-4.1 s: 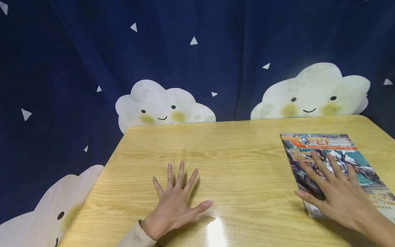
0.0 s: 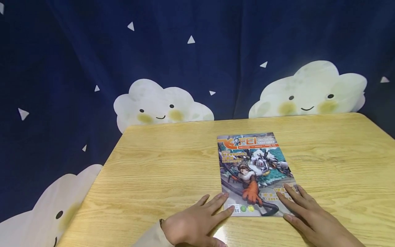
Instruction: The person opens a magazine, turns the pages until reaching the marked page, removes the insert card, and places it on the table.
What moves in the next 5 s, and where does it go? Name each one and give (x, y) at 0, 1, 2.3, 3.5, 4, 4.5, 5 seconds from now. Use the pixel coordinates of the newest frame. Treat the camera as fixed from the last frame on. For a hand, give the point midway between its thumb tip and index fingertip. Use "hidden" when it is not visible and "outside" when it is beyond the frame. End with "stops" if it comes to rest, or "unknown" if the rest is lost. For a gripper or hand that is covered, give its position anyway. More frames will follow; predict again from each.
left hand: (232, 226) (235, 218) (235, 215) (239, 148) (238, 148) (237, 151) (236, 151)
right hand: (280, 204) (283, 203) (280, 204) (268, 146) (266, 139) stops

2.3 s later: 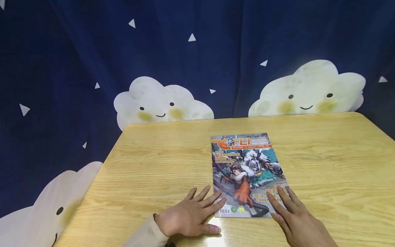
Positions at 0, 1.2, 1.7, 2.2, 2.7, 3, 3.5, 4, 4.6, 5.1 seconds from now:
left hand: (225, 216) (233, 149) (231, 148) (230, 151) (229, 152) (229, 151) (233, 144) (231, 138) (225, 142) (216, 152)
right hand: (270, 205) (261, 147) (259, 140) (260, 143) (261, 140) (270, 138) (271, 145) (271, 139) (267, 146) (262, 147)

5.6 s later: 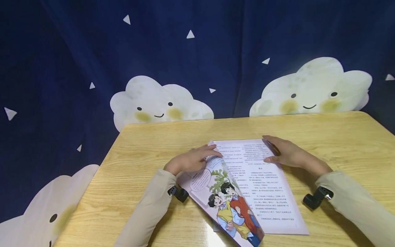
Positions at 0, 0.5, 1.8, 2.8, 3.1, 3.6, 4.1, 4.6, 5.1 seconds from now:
illustrated magazine: (244, 187) (241, 187) (222, 184) stops
left hand: (215, 159) (220, 166) (228, 153) (224, 148) (224, 148) (226, 147) (224, 144) (222, 141) (231, 154)
right hand: (265, 148) (265, 148) (266, 148) (265, 146) (269, 137) (269, 141) (271, 135) (264, 148) (266, 149)

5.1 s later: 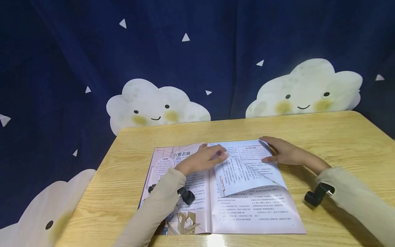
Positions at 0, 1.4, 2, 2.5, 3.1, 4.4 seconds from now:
left hand: (228, 155) (212, 163) (219, 162) (222, 155) (223, 155) (222, 146)
right hand: (262, 149) (260, 149) (259, 150) (260, 148) (262, 141) (266, 133)

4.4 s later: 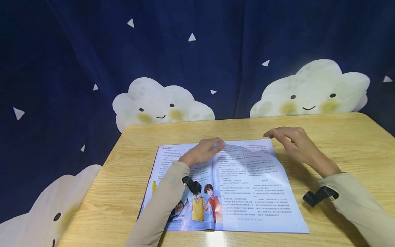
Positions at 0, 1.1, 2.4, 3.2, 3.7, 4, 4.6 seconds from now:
left hand: (226, 145) (224, 153) (220, 159) (217, 156) (222, 158) (223, 158) (228, 156)
right hand: (271, 134) (266, 149) (267, 149) (268, 148) (272, 149) stops

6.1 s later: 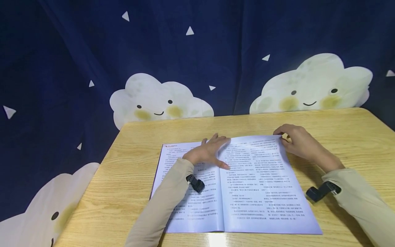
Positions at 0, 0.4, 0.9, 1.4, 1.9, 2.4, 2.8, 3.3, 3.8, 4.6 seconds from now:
left hand: (232, 153) (232, 152) (230, 151) (230, 152) (232, 148) (230, 149) (231, 148) (232, 153) (230, 155) (220, 163)
right hand: (278, 138) (276, 135) (280, 129) (281, 129) (277, 139) (275, 142) stops

